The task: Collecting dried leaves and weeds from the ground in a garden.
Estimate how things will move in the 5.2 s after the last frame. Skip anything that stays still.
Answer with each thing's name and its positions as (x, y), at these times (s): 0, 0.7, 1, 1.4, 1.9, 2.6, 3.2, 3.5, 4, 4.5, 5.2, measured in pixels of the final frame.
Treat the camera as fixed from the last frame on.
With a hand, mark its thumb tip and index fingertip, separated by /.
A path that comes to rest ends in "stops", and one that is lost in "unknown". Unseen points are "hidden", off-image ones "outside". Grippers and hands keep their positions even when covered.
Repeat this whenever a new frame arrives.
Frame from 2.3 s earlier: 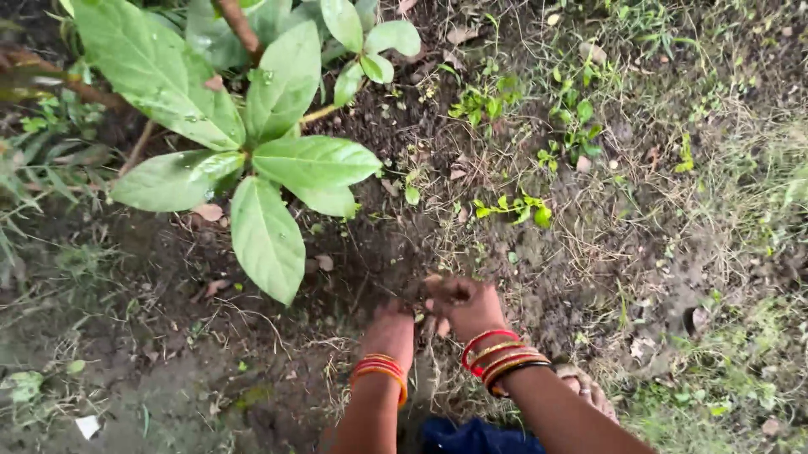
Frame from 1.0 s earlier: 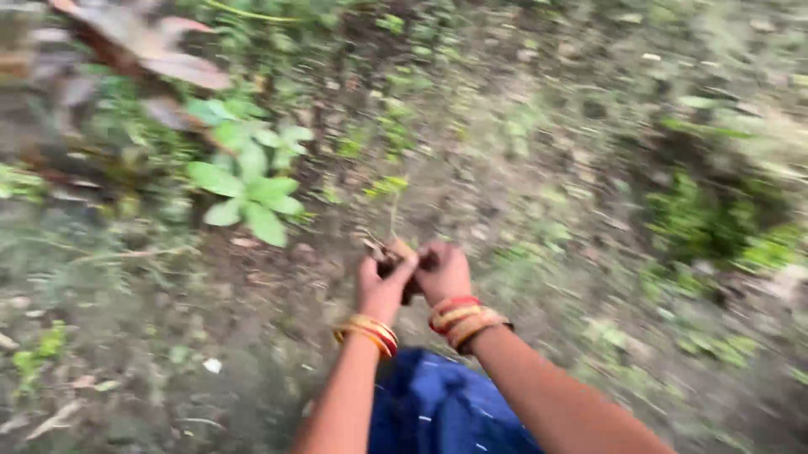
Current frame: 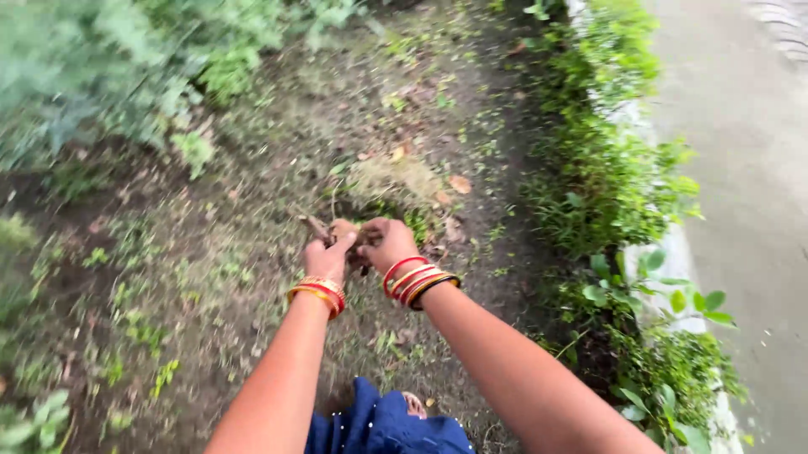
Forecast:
small bunch of dried leaves and twigs: (343, 240) (373, 138) (382, 133) (398, 130) hidden hidden hidden hidden hidden hidden hidden
left hand: (351, 232)/(346, 231) (377, 133)/(371, 137) (388, 133)/(382, 131) (394, 131)/(379, 113) (376, 137)/(371, 130) (334, 197)/(330, 189) (173, 363)/(171, 347) outside outside outside outside
right hand: (362, 248)/(364, 227) (385, 141)/(398, 130) (396, 132)/(407, 126) (420, 135)/(431, 138) (462, 153)/(466, 156) (448, 169)/(447, 166) (307, 250)/(307, 242) (249, 324)/(247, 312) outside outside outside

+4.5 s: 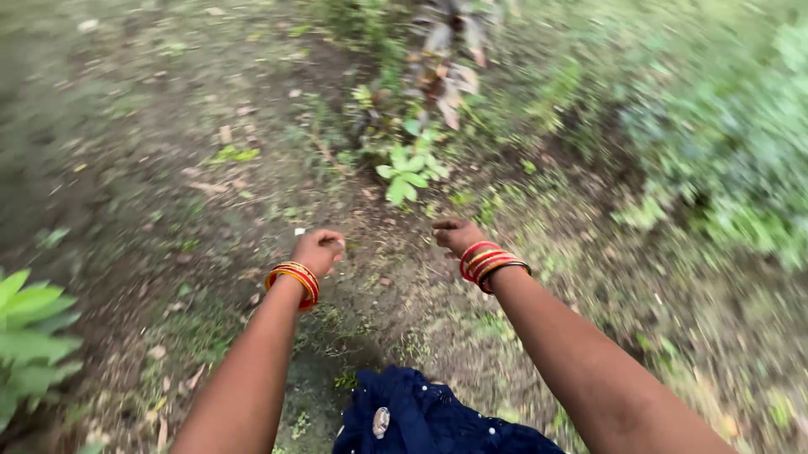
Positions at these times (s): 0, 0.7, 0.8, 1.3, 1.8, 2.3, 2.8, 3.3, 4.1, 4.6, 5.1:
left hand: (340, 245)/(341, 240) (246, 261)/(246, 258) (235, 255)/(235, 253) (147, 234)/(150, 233) (127, 193)/(127, 195) (119, 149)/(124, 152) (129, 180)/(131, 183) (163, 228)/(166, 230) (196, 249)/(189, 258) (201, 248)/(191, 257) (223, 231)/(210, 237)
right hand: (436, 232)/(434, 227) (329, 206)/(325, 202) (310, 202)/(306, 198) (230, 169)/(229, 168) (204, 137)/(203, 139) (179, 96)/(175, 102) (167, 103)/(161, 108) (188, 152)/(187, 157) (225, 219)/(226, 222) (245, 233)/(244, 238) (242, 220)/(243, 223)

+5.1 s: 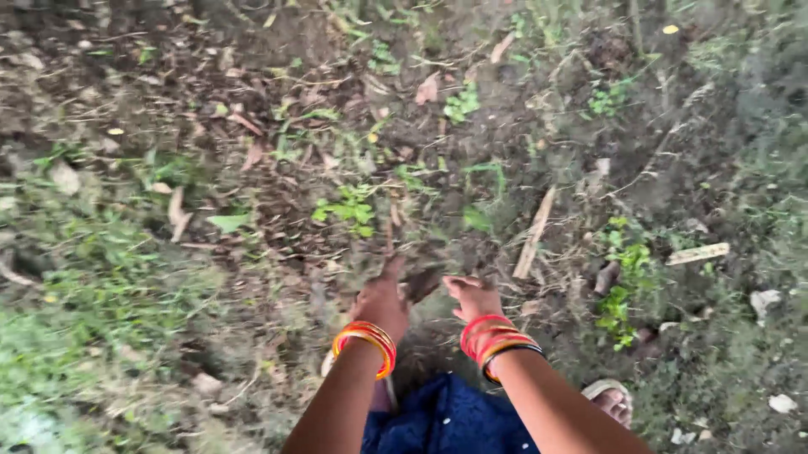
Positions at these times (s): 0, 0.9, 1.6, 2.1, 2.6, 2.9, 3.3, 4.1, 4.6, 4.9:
bunch of dark brown dried leaves: (423, 285) (589, 258) (680, 292) (770, 316) outside outside outside outside outside outside
long narrow tan dried leaf: (534, 233) (534, 233) (667, 246) hidden hidden hidden hidden hidden hidden hidden
curled grey dried leaf: (764, 304) (764, 304) (764, 304) (764, 304) (764, 304) (764, 304) outside hidden hidden hidden
left hand: (401, 296)/(394, 255) (572, 271)/(570, 262) (640, 281)/(632, 278) (703, 267)/(694, 244) outside outside outside outside outside outside
right hand: (452, 283)/(446, 277) (576, 259)/(570, 258) (665, 279)/(658, 287) (764, 301)/(751, 302) outside/(792, 325) outside outside outside outside outside

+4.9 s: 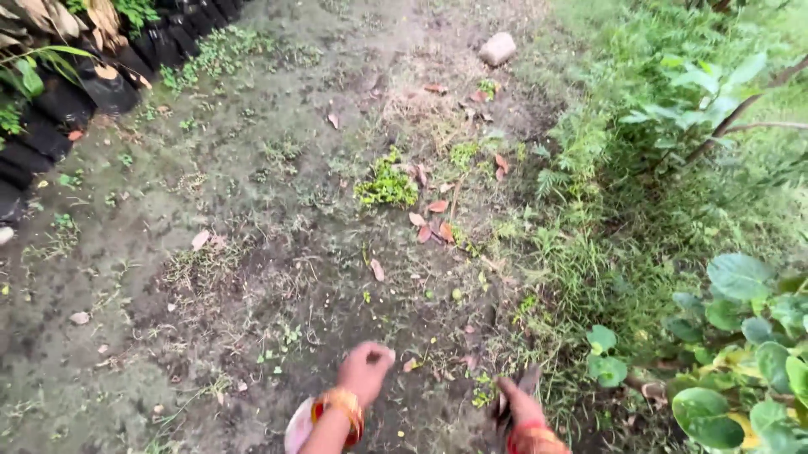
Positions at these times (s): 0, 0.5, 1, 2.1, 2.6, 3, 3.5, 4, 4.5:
bunch of dark brown dried leaves: (513, 401) (462, 278) (437, 241) (434, 226) (429, 203) (453, 210) (452, 203) (442, 175) (466, 180)
slender pinkish dried leaf: (376, 270) (376, 270) (376, 270) (386, 248) (419, 196) (449, 204) (447, 199) (438, 173) (463, 178)
left hand: (390, 355)/(386, 354) (371, 264)/(368, 266) (361, 251)/(359, 255) (384, 246)/(382, 245) (417, 196)/(412, 197) (414, 227)/(405, 224) (423, 208)/(419, 211) (433, 168)/(428, 171) (434, 222)/(423, 225)
right hand: (498, 379)/(497, 395) (459, 262)/(456, 274) (426, 233)/(430, 242) (427, 221)/(424, 224) (424, 196)/(419, 196) (449, 205)/(447, 206) (446, 198)/(444, 200) (437, 173)/(433, 173) (461, 178)/(459, 177)

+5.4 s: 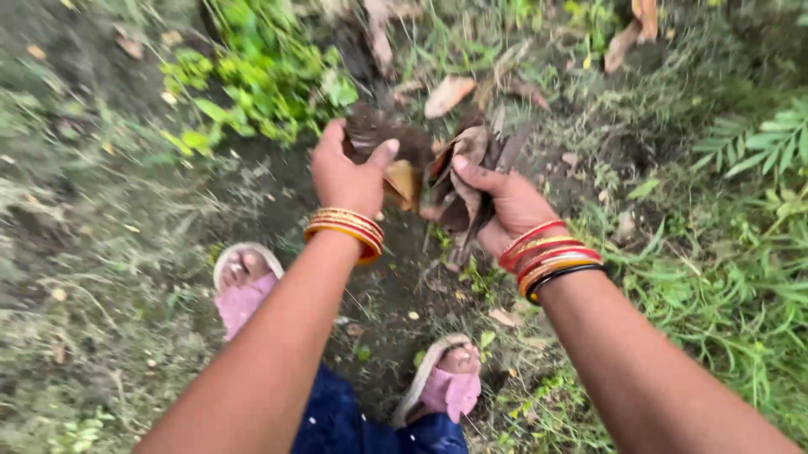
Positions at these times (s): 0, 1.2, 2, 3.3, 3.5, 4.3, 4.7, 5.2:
bunch of dark brown dried leaves: (467, 177) (402, 89) (294, 8) (475, 63) (502, 25) (570, 19) outside outside
clump of leafy green weeds: (263, 78) (255, 68) outside (422, 75) (458, 10) outside outside outside
slender pinkish dried leaf: (470, 149) (398, 57) hidden hidden hidden hidden hidden hidden
left hand: (393, 144)/(369, 131) (299, 124)/(298, 62) outside outside outside (367, 2)/outside (338, 43)/(349, 24) outside
right hand: (459, 158)/(453, 151) (395, 76)/(399, 72) outside (451, 26)/(456, 41) outside outside outside outside

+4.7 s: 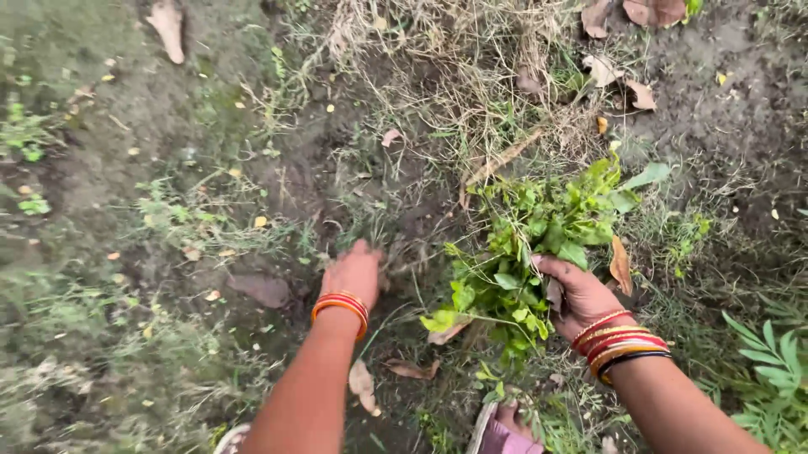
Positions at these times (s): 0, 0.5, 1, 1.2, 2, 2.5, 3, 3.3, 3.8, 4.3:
bunch of dark brown dried leaves: (553, 294) (532, 306) (649, 277) (650, 280) (567, 327) (691, 279) outside outside (782, 237) (637, 147)
clump of leafy green weeds: (524, 259) (518, 255) (624, 236) (620, 240) (584, 269) (715, 186) (770, 204) (769, 201) (735, 207) (607, 136)
pale tan pointed dried leaf: (447, 332) (447, 332) (447, 332) (464, 322) (749, 267) outside outside outside outside (700, 52)
left hand: (368, 281)/(378, 261) (445, 229)/(443, 217) (454, 224)/(445, 212) (457, 325)/(449, 311) (627, 282)/(636, 250) (732, 218)/(747, 178) (562, 241)/(558, 238) (596, 298)/(615, 282) (608, 161)/(597, 144) outside
right hand: (536, 265)/(526, 261) (514, 273)/(510, 253) (644, 233)/(625, 198) (647, 241)/(623, 213) (567, 291)/(561, 270) (756, 208)/(690, 181) outside/(783, 167) outside/(806, 154) (788, 168)/(755, 165) (637, 59)/(590, 58)

